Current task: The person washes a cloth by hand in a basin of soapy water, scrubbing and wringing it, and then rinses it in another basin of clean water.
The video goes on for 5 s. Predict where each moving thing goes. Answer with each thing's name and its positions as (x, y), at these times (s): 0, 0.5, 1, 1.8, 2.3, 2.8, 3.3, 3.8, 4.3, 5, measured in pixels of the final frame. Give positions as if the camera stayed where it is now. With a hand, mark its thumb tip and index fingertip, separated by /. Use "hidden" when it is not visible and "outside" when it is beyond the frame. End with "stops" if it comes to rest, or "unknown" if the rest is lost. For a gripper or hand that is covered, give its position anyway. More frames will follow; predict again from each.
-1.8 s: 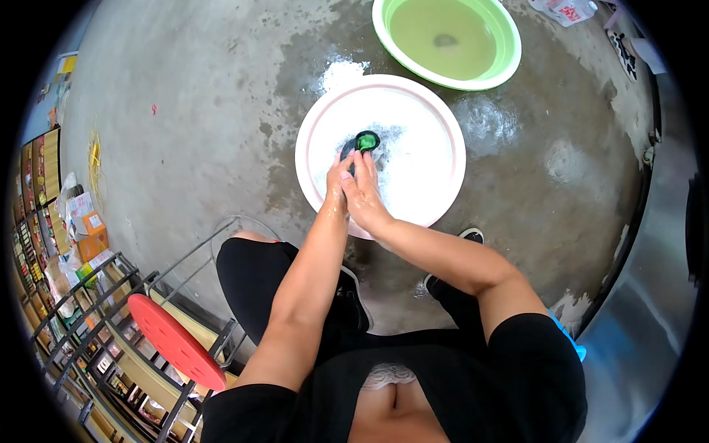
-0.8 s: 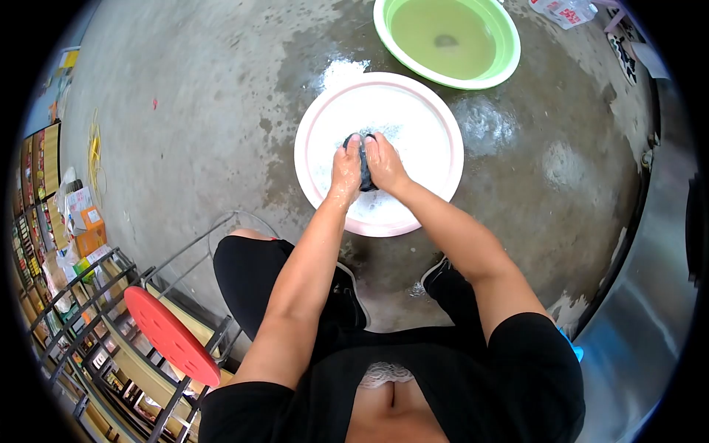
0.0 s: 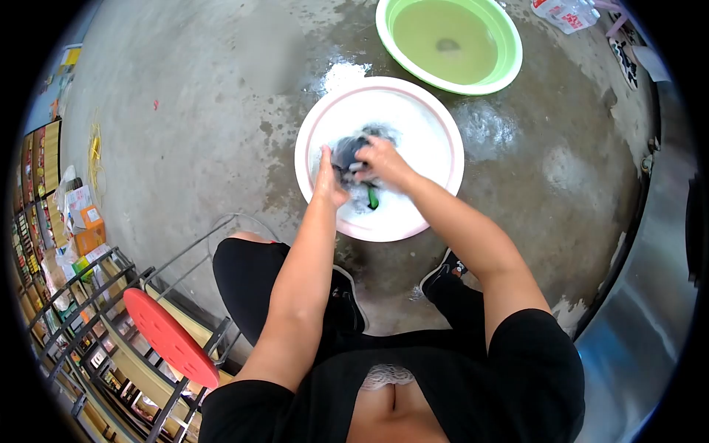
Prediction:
dark gray and green cloth: (352, 161) (363, 154) (366, 159) (357, 152) (368, 164) (351, 164) (354, 157) (356, 167) (365, 166) (358, 153)
left hand: (328, 147)/(347, 155) (341, 146)/(357, 141) (362, 147)/(363, 140) (355, 147)/(365, 148) (356, 147)/(354, 148) (344, 153)/(353, 153) (340, 157)/(352, 150) (350, 155)/(357, 152) (346, 145)/(359, 143) (354, 147)/(362, 150)
right hand: (358, 155)/(353, 150) (380, 138)/(377, 131) (373, 138)/(367, 129) (359, 167)/(362, 151) (373, 128)/(371, 141) (365, 146)/(364, 148) (357, 158)/(365, 143) (359, 144)/(362, 140) (367, 137)/(357, 142) (360, 149)/(366, 146)

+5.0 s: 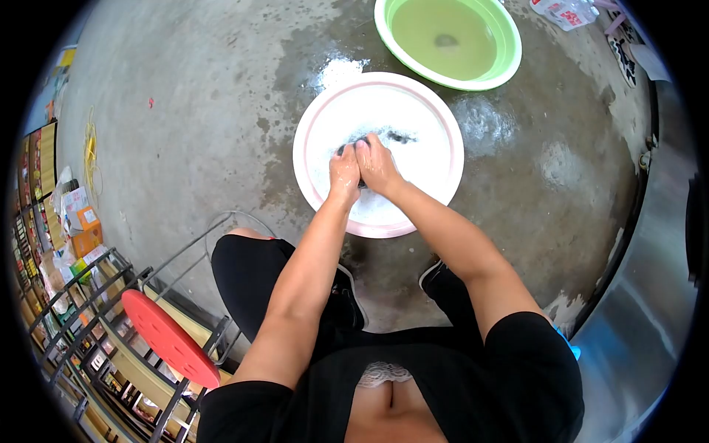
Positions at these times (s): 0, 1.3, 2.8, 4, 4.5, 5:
dark gray and green cloth: (357, 150) (346, 168) (358, 157) (360, 162) (366, 157) (384, 174)
left hand: (353, 143)/(361, 146) (342, 143)/(356, 141) (349, 148)/(358, 146) (346, 153)/(358, 148) (352, 144)/(361, 139) (359, 148)/(389, 142)
right hand: (359, 145)/(365, 142) (353, 150)/(353, 137) (361, 144)/(360, 140) (364, 141)/(360, 134) (364, 133)/(366, 121) (364, 139)/(359, 137)

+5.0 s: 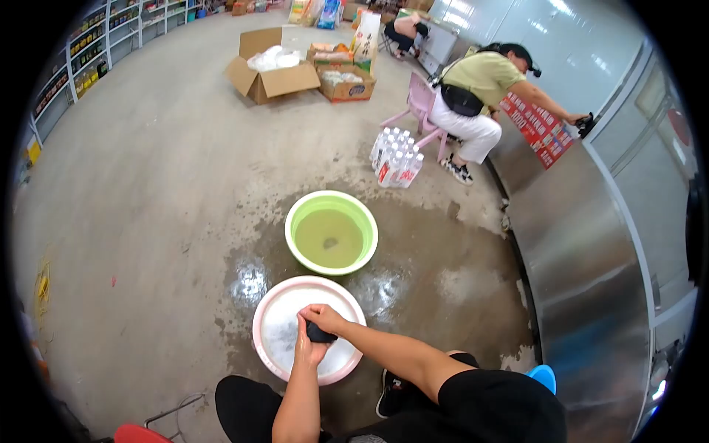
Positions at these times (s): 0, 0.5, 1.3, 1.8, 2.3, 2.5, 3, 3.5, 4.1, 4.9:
dark gray and green cloth: (319, 331) (332, 346) (306, 334) (297, 337) (291, 330) (287, 332) (279, 337) (283, 329) (297, 338) (293, 329)
left hand: (302, 318)/(316, 313) (337, 341)/(336, 337) (295, 332)/(302, 325) (278, 337)/(276, 336) (273, 334)/(280, 337) (283, 338)/(281, 341) (271, 327)/(278, 320) (277, 318)/(281, 320) (281, 326)/(295, 325) (284, 322)/(288, 321)
right hand: (302, 314)/(298, 316) (300, 331)/(300, 334) (309, 345)/(307, 329) (298, 327)/(293, 325) (290, 316)/(291, 309) (289, 331)/(287, 319) (284, 335)/(283, 330) (287, 326)/(289, 322) (294, 332)/(295, 333) (291, 317)/(287, 316)

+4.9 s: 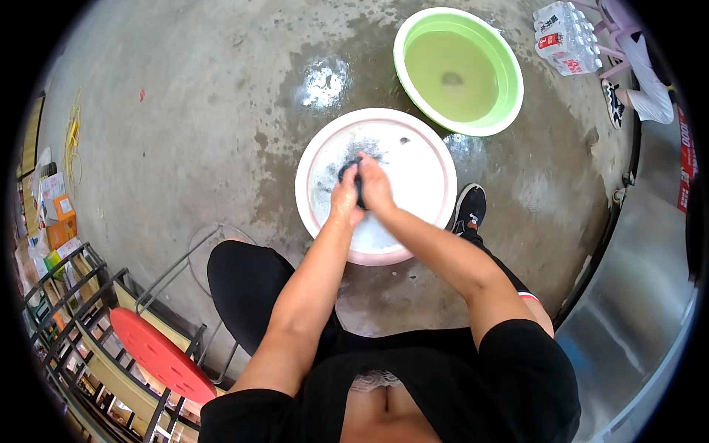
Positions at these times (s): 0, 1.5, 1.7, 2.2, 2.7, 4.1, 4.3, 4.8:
dark gray and green cloth: (357, 182) (347, 181) (341, 186) (362, 194) (356, 179) (353, 189) (348, 184) (356, 186)
left hand: (348, 169)/(353, 166) (338, 166)/(353, 168) (338, 175)/(353, 173) (342, 186)/(354, 185) (342, 166)/(359, 165) (348, 173)/(355, 172) (349, 174)/(353, 175) (353, 169)/(357, 171)
right hand: (361, 166)/(355, 159) (345, 195)/(350, 184) (346, 186)/(348, 177) (372, 180)/(373, 172) (357, 184)/(363, 162) (356, 184)/(355, 166) (353, 176)/(354, 166) (358, 177)/(359, 168)

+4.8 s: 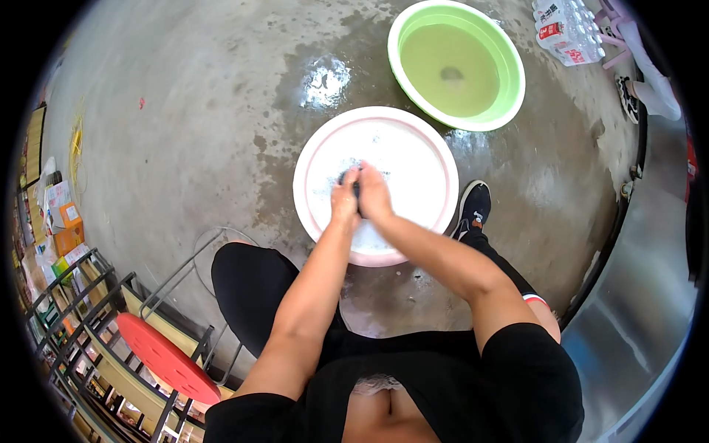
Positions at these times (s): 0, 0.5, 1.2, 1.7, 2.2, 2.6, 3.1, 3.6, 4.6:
dark gray and green cloth: (354, 187) (345, 183) (365, 177) (353, 171) (363, 189) (370, 195) (359, 178) (358, 183) (364, 188)
left hand: (351, 170)/(355, 172) (357, 176)/(356, 172) (349, 174)/(356, 174) (345, 172)/(361, 171) (351, 167)/(354, 166) (351, 165)/(364, 165) (349, 166)/(360, 165) (339, 177)/(348, 175) (336, 178)/(350, 178)
right hand: (356, 178)/(357, 169) (348, 186)/(355, 171) (368, 167)/(371, 159) (344, 189)/(345, 183) (357, 168)/(358, 154) (359, 159)/(352, 153) (355, 178)/(360, 164) (368, 177)/(372, 162) (378, 167)/(384, 157)

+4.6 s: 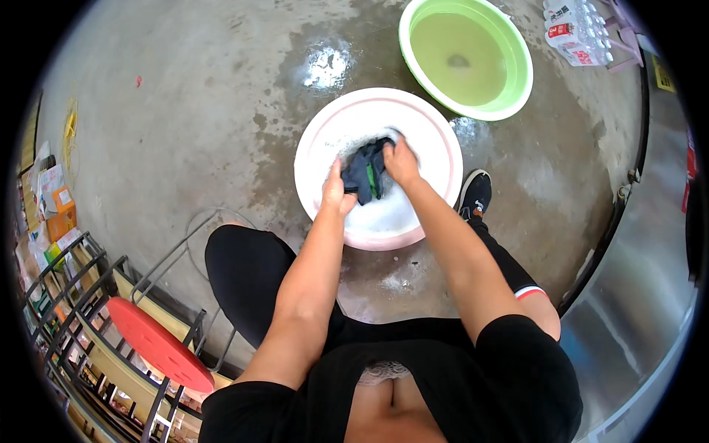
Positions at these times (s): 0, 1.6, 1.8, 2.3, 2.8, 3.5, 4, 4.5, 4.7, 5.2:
dark gray and green cloth: (367, 171) (354, 170) (358, 160) (354, 162) (371, 169) (361, 164) (378, 187) (354, 157) (330, 168) (323, 184)
left hand: (339, 159)/(352, 159) (333, 149)/(355, 155) (353, 160)/(362, 161) (348, 153)/(364, 157) (369, 161)/(371, 155) (357, 156)/(368, 152) (364, 155)/(373, 155) (342, 134)/(339, 137) (330, 151)/(308, 128) (324, 160)/(306, 149)
right hand: (382, 149)/(388, 140) (357, 181)/(362, 169) (351, 197)/(358, 182) (350, 174)/(354, 169) (369, 144)/(363, 140) (358, 168)/(360, 161) (367, 156)/(367, 163) (548, 165)/(552, 159) (492, 208)/(504, 210) (471, 190)/(506, 191)

